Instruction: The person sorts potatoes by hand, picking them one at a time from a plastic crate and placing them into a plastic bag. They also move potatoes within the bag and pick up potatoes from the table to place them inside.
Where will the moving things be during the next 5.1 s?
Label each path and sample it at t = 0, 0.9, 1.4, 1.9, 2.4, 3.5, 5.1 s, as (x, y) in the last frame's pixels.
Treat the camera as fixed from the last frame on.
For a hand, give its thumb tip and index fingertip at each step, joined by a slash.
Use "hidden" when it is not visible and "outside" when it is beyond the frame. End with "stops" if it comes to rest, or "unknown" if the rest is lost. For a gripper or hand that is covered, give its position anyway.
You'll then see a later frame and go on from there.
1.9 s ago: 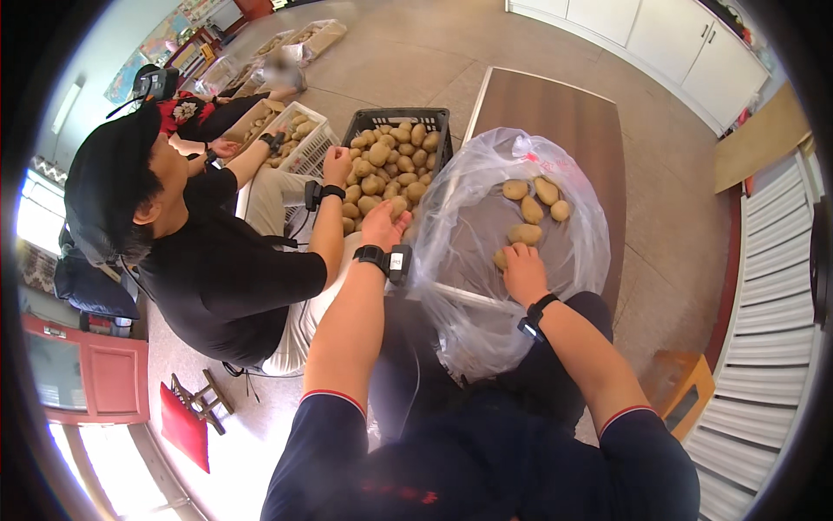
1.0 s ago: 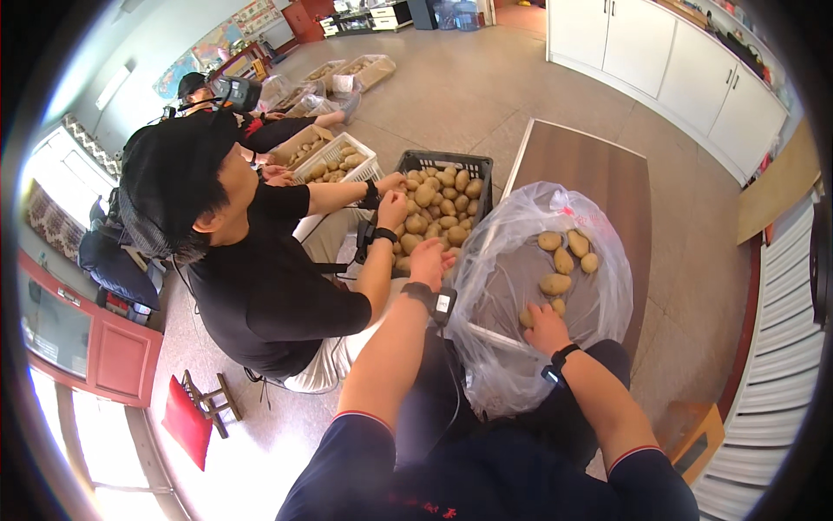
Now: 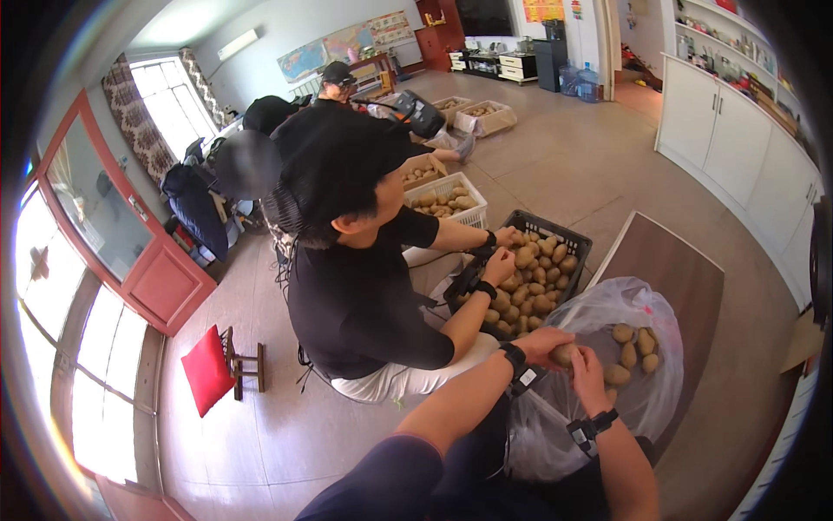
yellow-brown potato: (564, 354) (530, 314) (527, 314) (523, 313) hidden hidden hidden
yellow-brown potato: (617, 375) (612, 375) hidden hidden hidden (583, 363) (531, 310)
left hand: (573, 330)/(575, 338) (523, 302)/(530, 302) (520, 304)/(524, 301) (517, 307)/(517, 301) (544, 308)/(544, 305) (591, 347)/(586, 352) (530, 309)/(532, 310)
right hand: (577, 348)/(575, 350) (603, 387)/(614, 369) (589, 395)/(598, 376) (588, 396)/(593, 379) (591, 392)/(592, 378) (595, 357)/(591, 349) (597, 398)/(603, 386)

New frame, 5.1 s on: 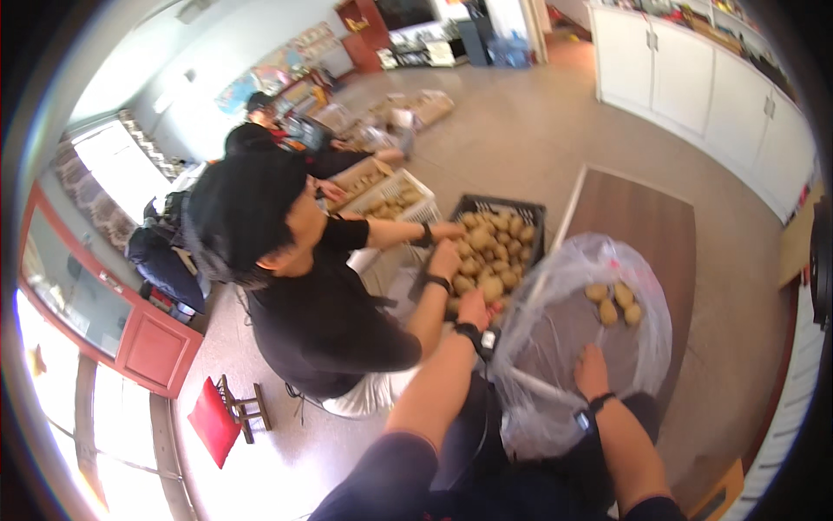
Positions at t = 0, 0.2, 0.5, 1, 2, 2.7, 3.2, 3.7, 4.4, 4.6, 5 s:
yellow-brown potato: hidden (574, 347) (576, 352) (566, 342) (486, 293) hidden hidden hidden hidden hidden hidden
yellow-brown potato: (608, 311) (608, 311) (608, 311) (608, 311) (608, 311) (608, 311) (605, 326) (589, 330) (558, 340) (535, 334) (515, 329)
left hand: (489, 288)/(492, 288) (471, 282)/(478, 280) (475, 284)/(479, 284) (517, 291)/(517, 294) (488, 286)/(482, 279) (525, 300)/(525, 302) (527, 303)/(526, 305) (537, 306)/(536, 308) (541, 307)/(541, 309) (544, 306)/(543, 310) (546, 305)/(548, 308)
right hand: (584, 360)/(586, 347) (574, 353)/(575, 336) (579, 359)/(578, 341) (563, 342)/(568, 332) (566, 381)/(581, 381) (556, 402)/(560, 400) (591, 340)/(597, 324) (589, 348)/(592, 332) (571, 340)/(577, 324) (558, 326)/(560, 319) (557, 310)/(552, 314)

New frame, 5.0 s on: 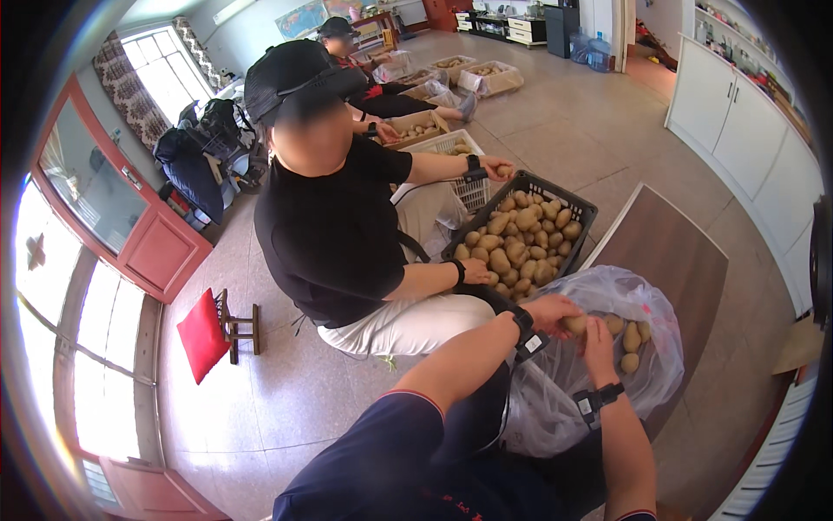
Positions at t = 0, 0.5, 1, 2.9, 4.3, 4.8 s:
yellow-brown potato: (577, 324) (557, 275) (535, 269) hidden hidden hidden
yellow-brown potato: (631, 336) (633, 334) (630, 333) hidden (574, 314) (526, 269)
left hand: (581, 308)/(582, 312) (548, 265)/(550, 268) (522, 262)/(523, 261) (550, 276)/(549, 277) (582, 299)/(581, 304) (520, 257)/(524, 258)
right hand: (591, 316)/(582, 319) (611, 344)/(628, 326) (612, 349)/(624, 326) (602, 363)/(606, 345) (602, 335)/(605, 329) (614, 363)/(623, 351)

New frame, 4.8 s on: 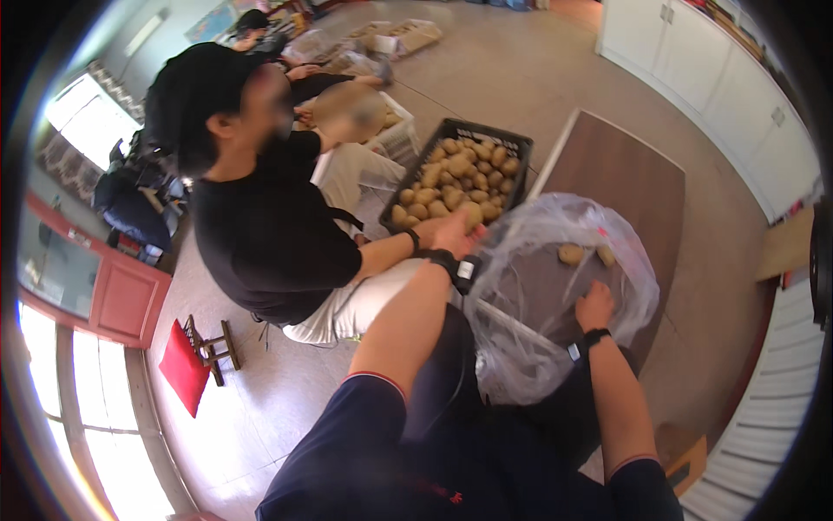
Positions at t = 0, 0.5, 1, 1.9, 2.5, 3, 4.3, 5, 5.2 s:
yellow-brown potato: (591, 301) (579, 299) (575, 301) (515, 258) (471, 224) hidden hidden hidden hidden
yellow-brown potato: hidden hidden hidden hidden hidden hidden (592, 270) (535, 272) (525, 252)
left hand: (464, 205)/(468, 206) (460, 213)/(463, 211) (462, 217)/(467, 216) (523, 235)/(525, 250) (463, 208)/(470, 215) (512, 222)/(513, 230) (534, 241)/(532, 247) (545, 252)/(542, 264) (532, 237)/(532, 249)
right hand: (587, 295)/(593, 281) (575, 306)/(583, 294) (571, 301)/(580, 292) (541, 255)/(532, 263) (588, 255)/(594, 247) (591, 250)/(592, 251) (587, 269)/(597, 259) (540, 270)/(540, 265) (545, 274)/(546, 273)

